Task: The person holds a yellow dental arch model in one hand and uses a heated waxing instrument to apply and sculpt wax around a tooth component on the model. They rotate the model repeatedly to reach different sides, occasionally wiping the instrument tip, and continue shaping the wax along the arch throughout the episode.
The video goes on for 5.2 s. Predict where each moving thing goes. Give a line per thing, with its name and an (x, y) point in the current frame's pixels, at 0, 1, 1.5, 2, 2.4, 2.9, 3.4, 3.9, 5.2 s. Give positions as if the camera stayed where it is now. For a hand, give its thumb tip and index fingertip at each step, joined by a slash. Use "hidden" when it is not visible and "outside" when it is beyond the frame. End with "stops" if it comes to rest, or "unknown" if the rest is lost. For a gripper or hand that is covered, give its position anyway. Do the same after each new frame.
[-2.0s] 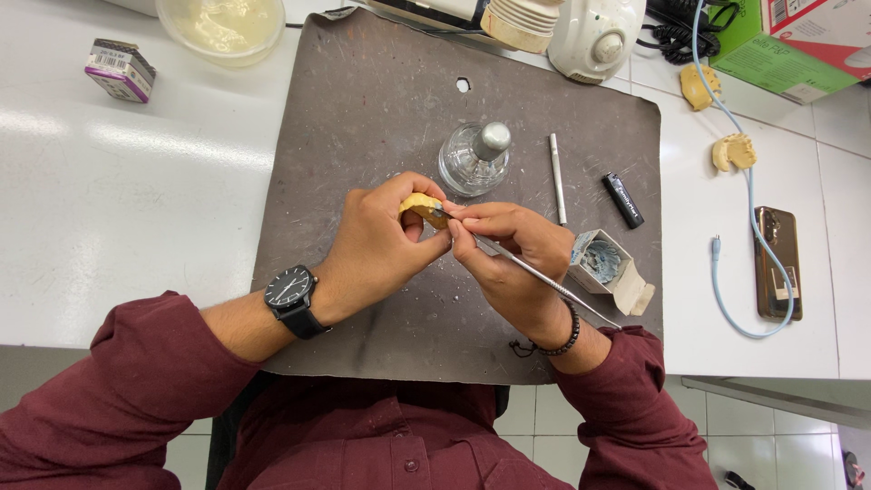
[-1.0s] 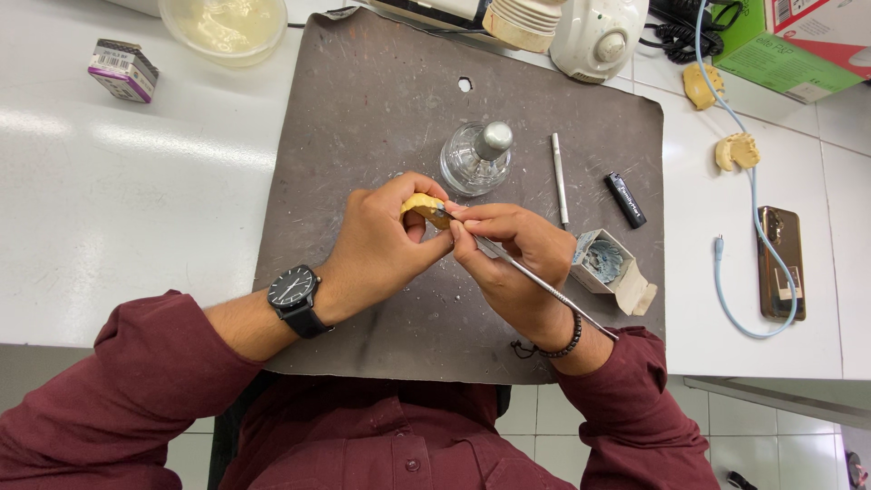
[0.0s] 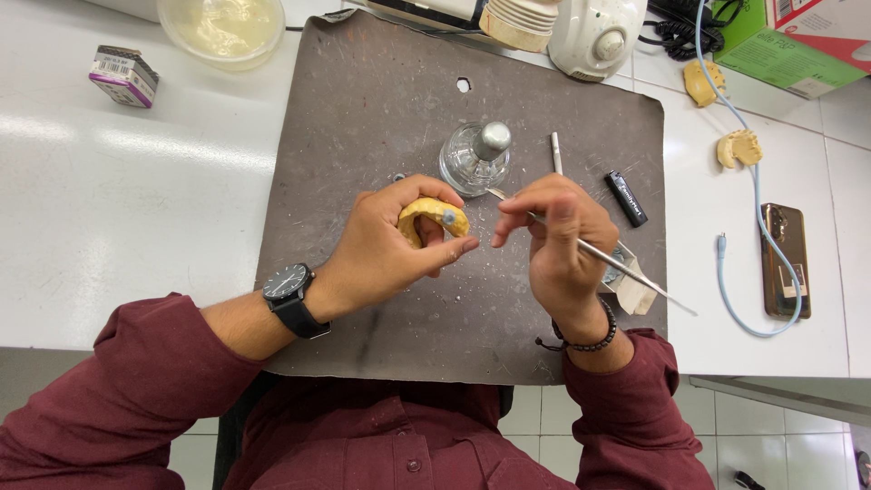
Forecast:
yellow dental arch model with blue wax: (433, 216) (460, 200) (460, 204) stops
metal waxing instrument: (592, 250) (555, 265) (554, 268) (561, 270) (552, 274) (563, 272) (565, 272) (557, 278) (557, 282)
left hand: (469, 245)/(460, 210) (452, 210)/(478, 170) (452, 212)/(479, 180) (454, 213)/(480, 181) (453, 212)/(480, 179) stops
right hand: (559, 199)/(507, 202) (489, 215)/(509, 209) (485, 211)/(506, 213) (488, 213)/(512, 215) (484, 213)/(509, 218) (488, 217)/(511, 218) (487, 219)/(511, 219) stops

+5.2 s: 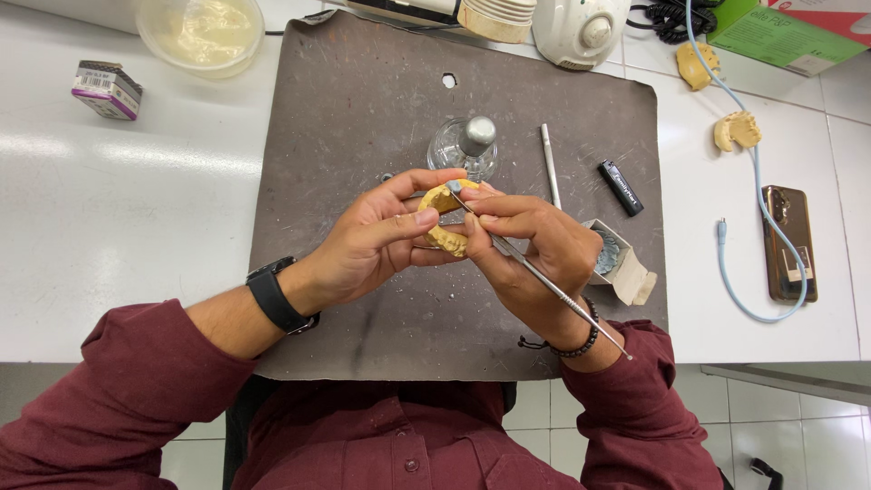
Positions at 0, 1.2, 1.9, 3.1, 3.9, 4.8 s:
metal waxing instrument: (540, 276) (566, 235) (555, 274) (542, 284) (546, 282) (642, 274)
left hand: (428, 209)/(462, 177) (419, 198)/(458, 161) (442, 238)/(467, 189) (439, 230)/(464, 185) (429, 212)/(462, 192) (439, 228)/(463, 175)
right hand: (468, 220)/(489, 220) (512, 195)/(517, 178) (480, 225)/(500, 217) (472, 224)/(491, 228) (472, 227)/(490, 231) (582, 211)/(537, 182)

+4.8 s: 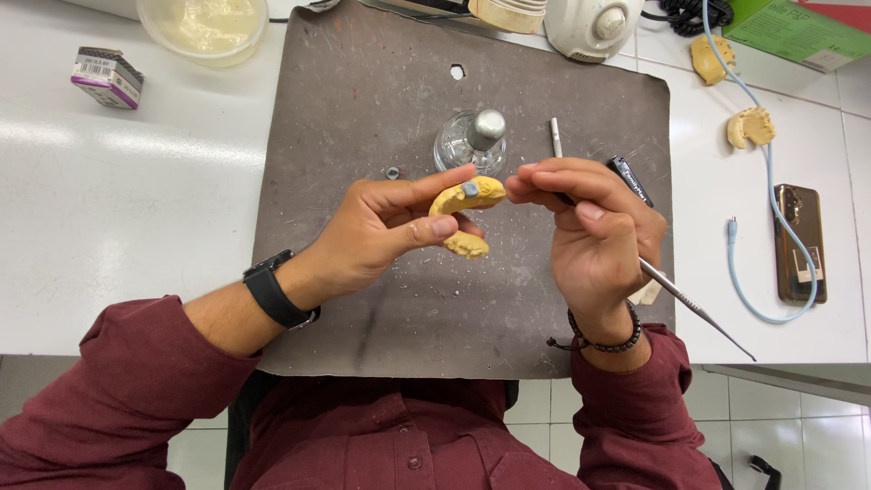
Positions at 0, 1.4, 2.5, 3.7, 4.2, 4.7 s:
yellow dental arch model with blue wax: (461, 207) (458, 209) (460, 212) (544, 178) (537, 177) (521, 185)
metal waxing instrument: (657, 276) (555, 277) (567, 269) (620, 228) (618, 227) (608, 236)
right hand: (596, 210)/(550, 178) (482, 218)/(507, 223) (494, 220)/(511, 221) (559, 181)/(591, 164) (555, 180)/(589, 163) (536, 189)/(578, 173)

